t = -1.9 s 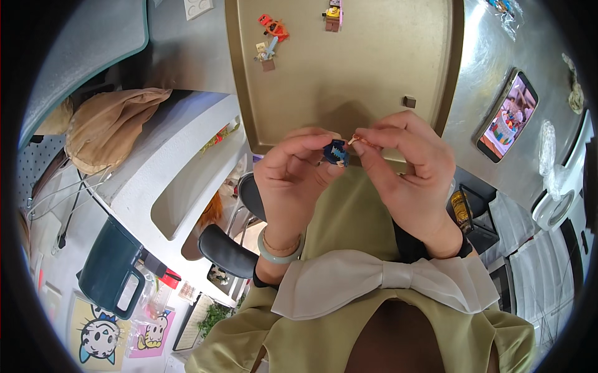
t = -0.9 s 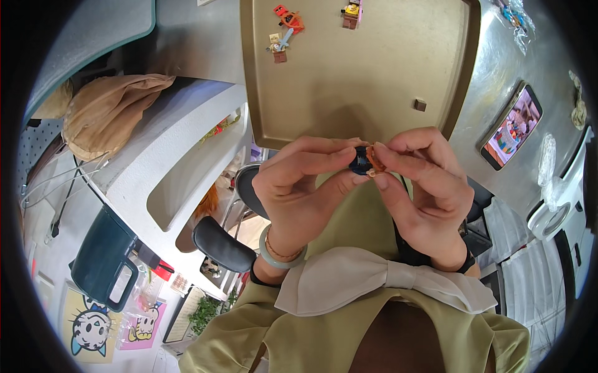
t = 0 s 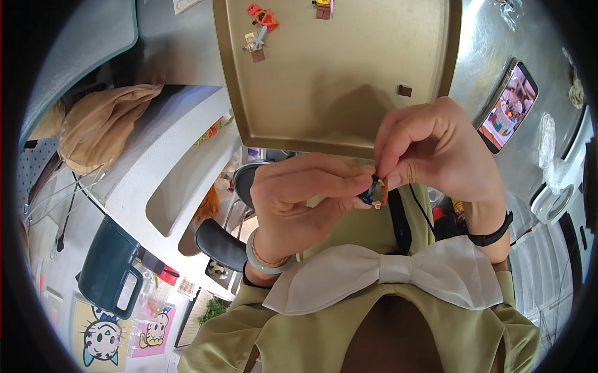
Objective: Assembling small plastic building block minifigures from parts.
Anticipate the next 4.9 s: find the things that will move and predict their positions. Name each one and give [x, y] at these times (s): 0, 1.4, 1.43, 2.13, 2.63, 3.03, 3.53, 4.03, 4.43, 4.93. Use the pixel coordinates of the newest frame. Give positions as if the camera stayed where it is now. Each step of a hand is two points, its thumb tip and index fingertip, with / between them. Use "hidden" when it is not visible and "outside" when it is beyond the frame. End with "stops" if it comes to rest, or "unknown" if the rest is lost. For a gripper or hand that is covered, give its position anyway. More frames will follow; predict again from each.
dark blue minifigure body: [371, 192] [389, 174] [389, 173] [384, 174] [384, 174] [381, 164] [359, 144] [355, 149] [355, 148] [358, 160]
orange-brown toy bow: [385, 191] [406, 173] [405, 172] [398, 167] [400, 169] [396, 161] [371, 150] [366, 157] [366, 154] [372, 165]
left hand: [360, 192]/[366, 183] [385, 185]/[385, 160] [386, 184]/[386, 158] [377, 176]/[376, 160] [378, 173]/[377, 160] [377, 167]/[375, 148] [362, 159]/[357, 122] [355, 163]/[356, 129] [356, 160]/[356, 129] [351, 165]/[357, 144]
right hand: [386, 181]/[388, 172] [403, 166]/[404, 157] [404, 165]/[404, 156] [396, 155]/[394, 154] [397, 155]/[392, 151] [394, 146]/[389, 143] [382, 151]/[376, 130] [376, 153]/[369, 142] [380, 148]/[372, 134] [385, 157]/[375, 140]

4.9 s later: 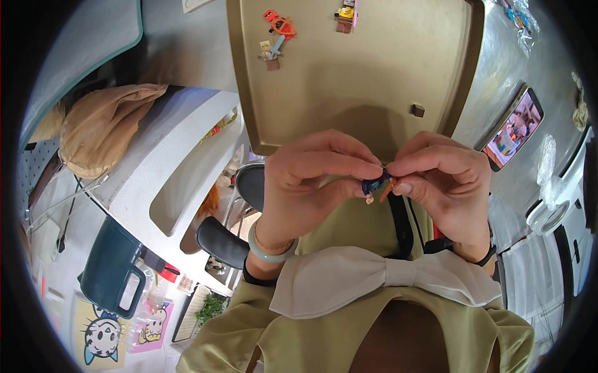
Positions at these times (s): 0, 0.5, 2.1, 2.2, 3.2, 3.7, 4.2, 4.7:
dark blue minifigure body: [374, 185] [373, 188] [342, 155] [342, 154] [357, 147] [364, 154] [354, 156] [347, 156]
orange-brown toy bow: [387, 190] [386, 198] [372, 167] [371, 167] [388, 152] [383, 158] [376, 161] [373, 159]
left hand: [367, 187]/[376, 171] [367, 186]/[377, 174] [345, 156]/[343, 146] [345, 156]/[345, 146] [354, 158]/[357, 127] [364, 169]/[363, 138] [358, 166]/[349, 143] [356, 173]/[340, 142]
right hand: [399, 183]/[393, 168] [393, 190]/[389, 180] [381, 160]/[377, 147] [381, 160]/[377, 147] [387, 173]/[396, 131] [384, 172]/[391, 147] [373, 175]/[383, 147] [371, 182]/[379, 151]

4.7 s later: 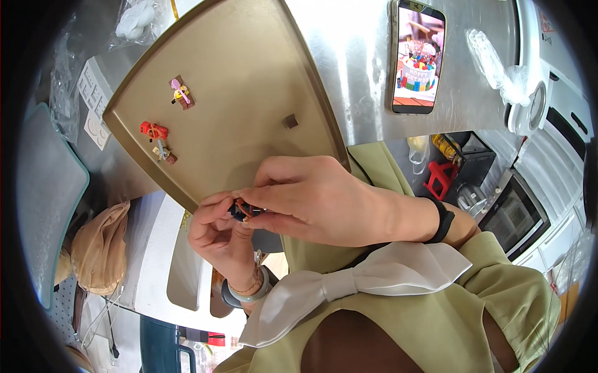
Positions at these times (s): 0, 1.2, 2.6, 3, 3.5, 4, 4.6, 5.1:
dark blue minifigure body: [237, 211] [254, 205] [243, 225] [248, 220] [252, 213] [259, 209] [220, 204] [252, 190]
orange-brown toy bow: [246, 208] [262, 197] hidden [260, 208] [267, 203] [275, 201] [233, 200] [264, 190]
brown minifigure head with pale face: [291, 121] [291, 121] [291, 121] [291, 121] [291, 121] [291, 121] [291, 121] [286, 138]
left hand: [252, 219]/[226, 203] [264, 211]/[238, 201] [251, 223]/[229, 220] [260, 225]/[233, 214] [264, 211]/[242, 201] [269, 212]/[249, 196] [225, 216]/[210, 188] [247, 197]/[235, 171]
right hand: [259, 224]/[244, 200] [282, 205]/[265, 192] [264, 221]/[259, 213] [262, 214]/[260, 208] [268, 207]/[265, 198] [277, 204]/[263, 194] [307, 145]/[298, 127] [300, 139]/[290, 129]

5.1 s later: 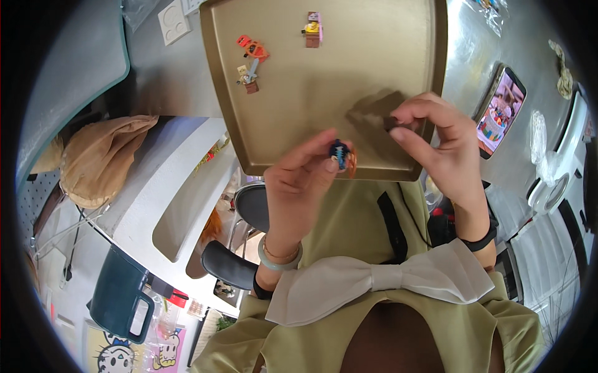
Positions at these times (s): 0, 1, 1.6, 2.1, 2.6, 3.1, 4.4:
dark blue minifigure body: [339, 155] [373, 164] [379, 163] [388, 164] [380, 164] [363, 153] [292, 72]
orange-brown toy bow: [351, 159] [380, 184] [387, 184] [395, 184] [387, 183] [369, 170] [304, 79]
brown minifigure head with pale face: [391, 123] [400, 143] [403, 134] [394, 145] [385, 147] [367, 138] [289, 58]
left hand: [331, 159]/[329, 130] [367, 172]/[367, 147] [370, 171]/[372, 145] [377, 176]/[379, 150] [371, 172]/[370, 147] [354, 162]/[347, 140] [295, 79]/[283, 63]
right hand: [403, 130]/[402, 117] [398, 152]/[400, 136] [404, 140]/[400, 119] [405, 144]/[400, 132] [394, 150]/[393, 143] [374, 139]/[371, 137] [424, 80]/[420, 46]

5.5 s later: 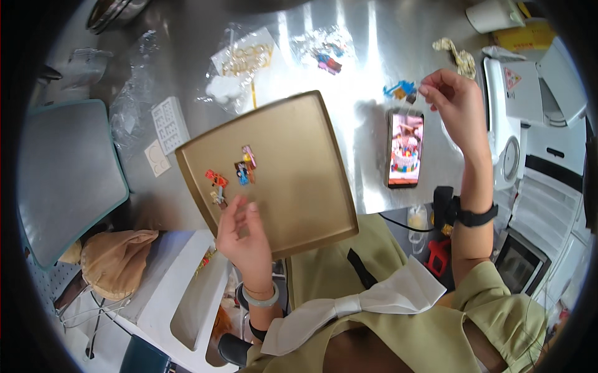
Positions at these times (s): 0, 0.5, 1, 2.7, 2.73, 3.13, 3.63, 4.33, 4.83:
small clear plastic parts bag: [402, 91] [298, 240] [274, 234] [303, 231] [302, 231] [305, 225] stops
bright blue and yellow minifigure body: hidden hidden hidden [302, 230] [301, 230] [303, 224] [308, 222] [314, 219] [314, 219]
blue toy pickaxe: [395, 89] hidden hidden hidden hidden hidden [301, 211] [309, 214] [295, 191]
dark brown cube minifigure head: [411, 98] hidden hidden hidden hidden hidden [328, 186] stops
left hand: [251, 207]/[240, 196] [310, 228]/[304, 227] [259, 201]/[266, 210] [283, 246]/[285, 225] [280, 245]/[284, 225] [280, 242]/[286, 228] [291, 234]/[293, 228] [286, 233]/[289, 228] [290, 231]/[286, 223]
right hand: [420, 94]/[422, 92] [321, 235]/[320, 229] [308, 235]/[305, 228] [329, 228]/[321, 225] [327, 230]/[319, 228] [328, 223]/[321, 220] [331, 216]/[323, 211] [334, 210]/[324, 207] [335, 208]/[326, 205]

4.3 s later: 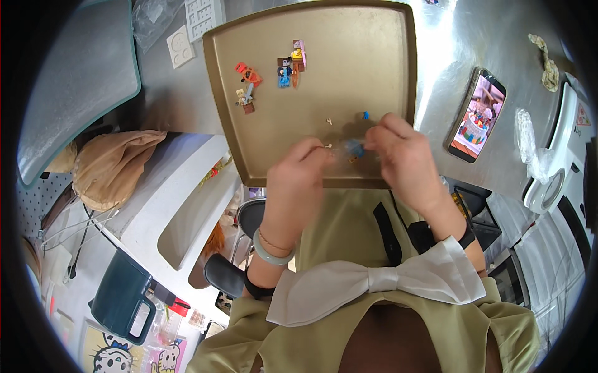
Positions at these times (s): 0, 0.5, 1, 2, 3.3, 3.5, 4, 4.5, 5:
small clear plastic parts bag: [349, 152] [347, 155] [331, 141] [155, 53] hidden hidden hidden hidden hidden
blue toy pickaxe: [354, 146] [346, 113] stops
blue minifigure arm: hidden hidden hidden [338, 139] hidden hidden [350, 156] [347, 159] [347, 153]
left hand: [318, 161]/[324, 156] [323, 161]/[323, 149] [321, 150]/[315, 144] [153, 43]/[153, 44] [350, 162]/[354, 153] [347, 164]/[351, 155] [348, 169]/[351, 156] [346, 171]/[348, 157] [345, 168]/[345, 156]
right hand: [383, 152]/[375, 144] [386, 150]/[379, 143] [372, 130]/[372, 119] outside [387, 148]/[389, 143] [382, 155]/[383, 149] [365, 163]/[361, 156] [360, 166]/[359, 158] [358, 161]/[355, 153]

